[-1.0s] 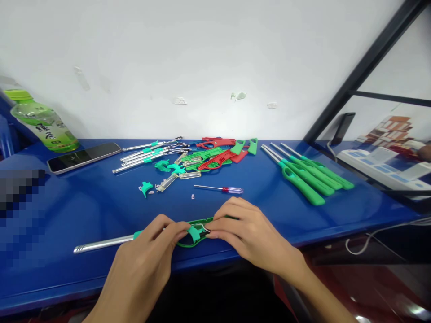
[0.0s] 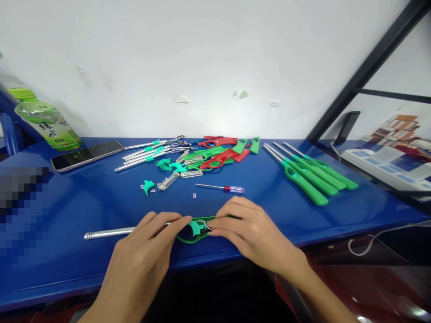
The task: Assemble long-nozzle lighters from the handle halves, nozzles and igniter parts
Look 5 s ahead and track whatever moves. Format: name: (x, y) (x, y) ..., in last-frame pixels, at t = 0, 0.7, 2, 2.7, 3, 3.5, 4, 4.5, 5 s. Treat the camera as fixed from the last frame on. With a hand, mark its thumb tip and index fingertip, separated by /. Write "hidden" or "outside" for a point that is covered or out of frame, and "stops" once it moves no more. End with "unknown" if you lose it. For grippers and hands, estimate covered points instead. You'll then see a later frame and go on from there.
left hand: (168, 230)/(189, 220) (172, 227)/(189, 219) (172, 227)/(189, 221) (172, 229)/(189, 222) (172, 231)/(190, 223) (176, 230)/(191, 224) (189, 238)/(194, 222) (189, 235)/(195, 221) (188, 233)/(196, 222)

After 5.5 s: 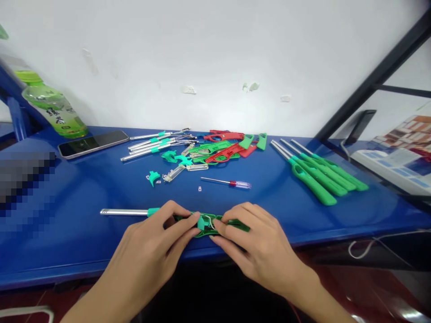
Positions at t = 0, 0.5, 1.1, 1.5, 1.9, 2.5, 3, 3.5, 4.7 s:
green lighter handle half with metal nozzle and teal trigger: (201, 223) (195, 218) (193, 219) stops
clear plastic fuel tank: (197, 167) (197, 167) (197, 167) (197, 167) (197, 167) (197, 167) (199, 163) (196, 167) (196, 177)
left hand: (192, 226)/(200, 218) (168, 217)/(180, 205) (169, 218)/(176, 220) (165, 216)/(177, 222) (150, 194)/(158, 189) (150, 176)/(155, 173) (153, 177)/(157, 183) (154, 174)/(156, 182) (144, 163)/(149, 167)
right hand: (216, 237)/(214, 230) (222, 225)/(214, 204) (221, 225)/(212, 217) (221, 221)/(214, 221) (227, 216)/(219, 216) (197, 171)/(196, 167) (193, 159)/(190, 160) (192, 166)/(188, 165) (181, 167)/(183, 162)

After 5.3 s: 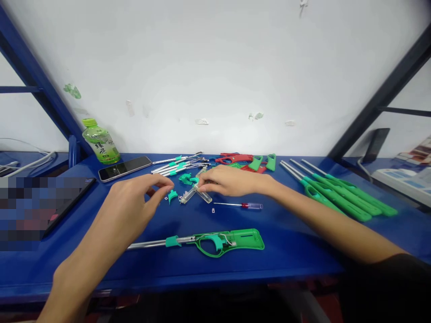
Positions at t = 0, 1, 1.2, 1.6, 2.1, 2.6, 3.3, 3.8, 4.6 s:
clear plastic fuel tank: (204, 195) (187, 194) (187, 192) (189, 188) (189, 184) (188, 184) (188, 188) (191, 193) (193, 193)
small white valve lever: hidden hidden hidden (182, 186) (182, 185) (181, 185) (182, 188) (186, 195) (189, 196)
left hand: (170, 187)/(171, 191) (186, 189)/(181, 186) (186, 188)/(180, 185) (187, 184)/(181, 187) (187, 186)/(179, 192) (184, 182)/(176, 200) (187, 182)/(177, 200) (191, 187)/(185, 203) (194, 189)/(189, 203)
right hand: (198, 190)/(204, 195) (190, 202)/(199, 197) (190, 198)/(199, 194) (192, 193)/(198, 191) (193, 187)/(198, 187) (192, 189)/(197, 190) (205, 186)/(201, 197) (214, 188)/(195, 197) (218, 189)/(197, 195)

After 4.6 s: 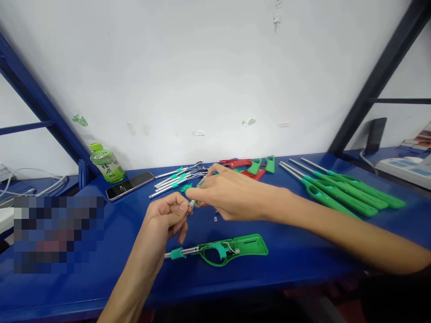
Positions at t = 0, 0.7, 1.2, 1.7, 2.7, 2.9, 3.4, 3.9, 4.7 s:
green lighter handle half with metal nozzle and teal trigger: (213, 250) (213, 250) (213, 250) (213, 250) (222, 252) (222, 252) (222, 251) (222, 250) (227, 248)
clear plastic fuel tank: (193, 204) (195, 198) (195, 197) (195, 190) (243, 245) (245, 252) (242, 245) (243, 243) (245, 228)
small white valve lever: (189, 207) (189, 199) (191, 197) (188, 190) hidden hidden hidden hidden hidden
left hand: (194, 200)/(190, 213) (193, 195)/(189, 221) (196, 198)/(190, 222) (184, 189)/(183, 213) (213, 246)/(225, 242) (213, 248)/(225, 242) (213, 248)/(223, 243) (214, 247)/(222, 233) (220, 240)/(229, 235)
right hand: (218, 197)/(198, 205) (201, 202)/(202, 203) (202, 204)/(204, 203) (200, 195)/(202, 191) (240, 239)/(232, 241) (239, 235)/(235, 241) (235, 231)/(229, 230) (240, 228)/(232, 232) (245, 226)/(242, 230)

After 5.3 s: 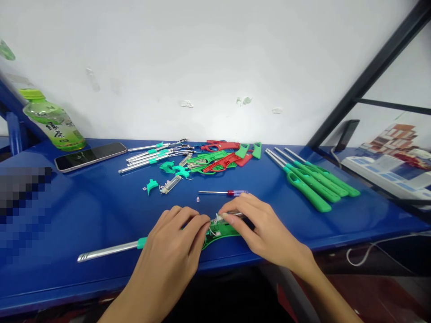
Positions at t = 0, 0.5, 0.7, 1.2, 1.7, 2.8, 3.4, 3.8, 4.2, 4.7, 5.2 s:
clear plastic fuel tank: (226, 217) (226, 219) (226, 219) (224, 220) (221, 224) (225, 221) (228, 220) (227, 227) (227, 231) (223, 233) (223, 233)
left hand: (204, 223)/(210, 224) (204, 224)/(211, 227) (205, 225)/(211, 228) (204, 226)/(212, 227) (204, 227)/(211, 229) (205, 229)/(212, 229) (204, 228)/(213, 225) (208, 241)/(213, 228) (209, 242)/(215, 232) (209, 242)/(215, 237) (209, 244)/(214, 239)
right hand: (226, 214)/(221, 219) (223, 220)/(220, 222) (223, 221)/(219, 223) (222, 223)/(217, 222) (221, 229)/(213, 221) (223, 228)/(220, 220) (221, 227)/(221, 220) (222, 231)/(218, 225) (223, 236)/(218, 229) stops

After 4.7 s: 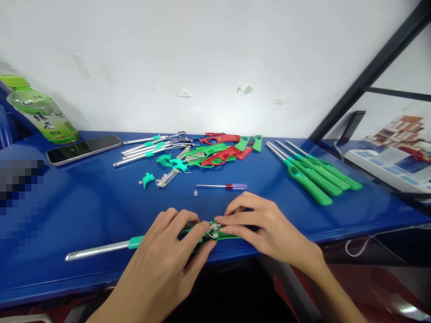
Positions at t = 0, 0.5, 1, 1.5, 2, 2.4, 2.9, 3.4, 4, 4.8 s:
left hand: (207, 237)/(212, 231) (206, 238)/(212, 233) (207, 241)/(213, 235) (205, 241)/(210, 236) (203, 236)/(204, 221) (196, 236)/(200, 226) (196, 237)/(201, 229) (195, 241)/(201, 231) (190, 247)/(206, 228) (187, 242)/(206, 231)

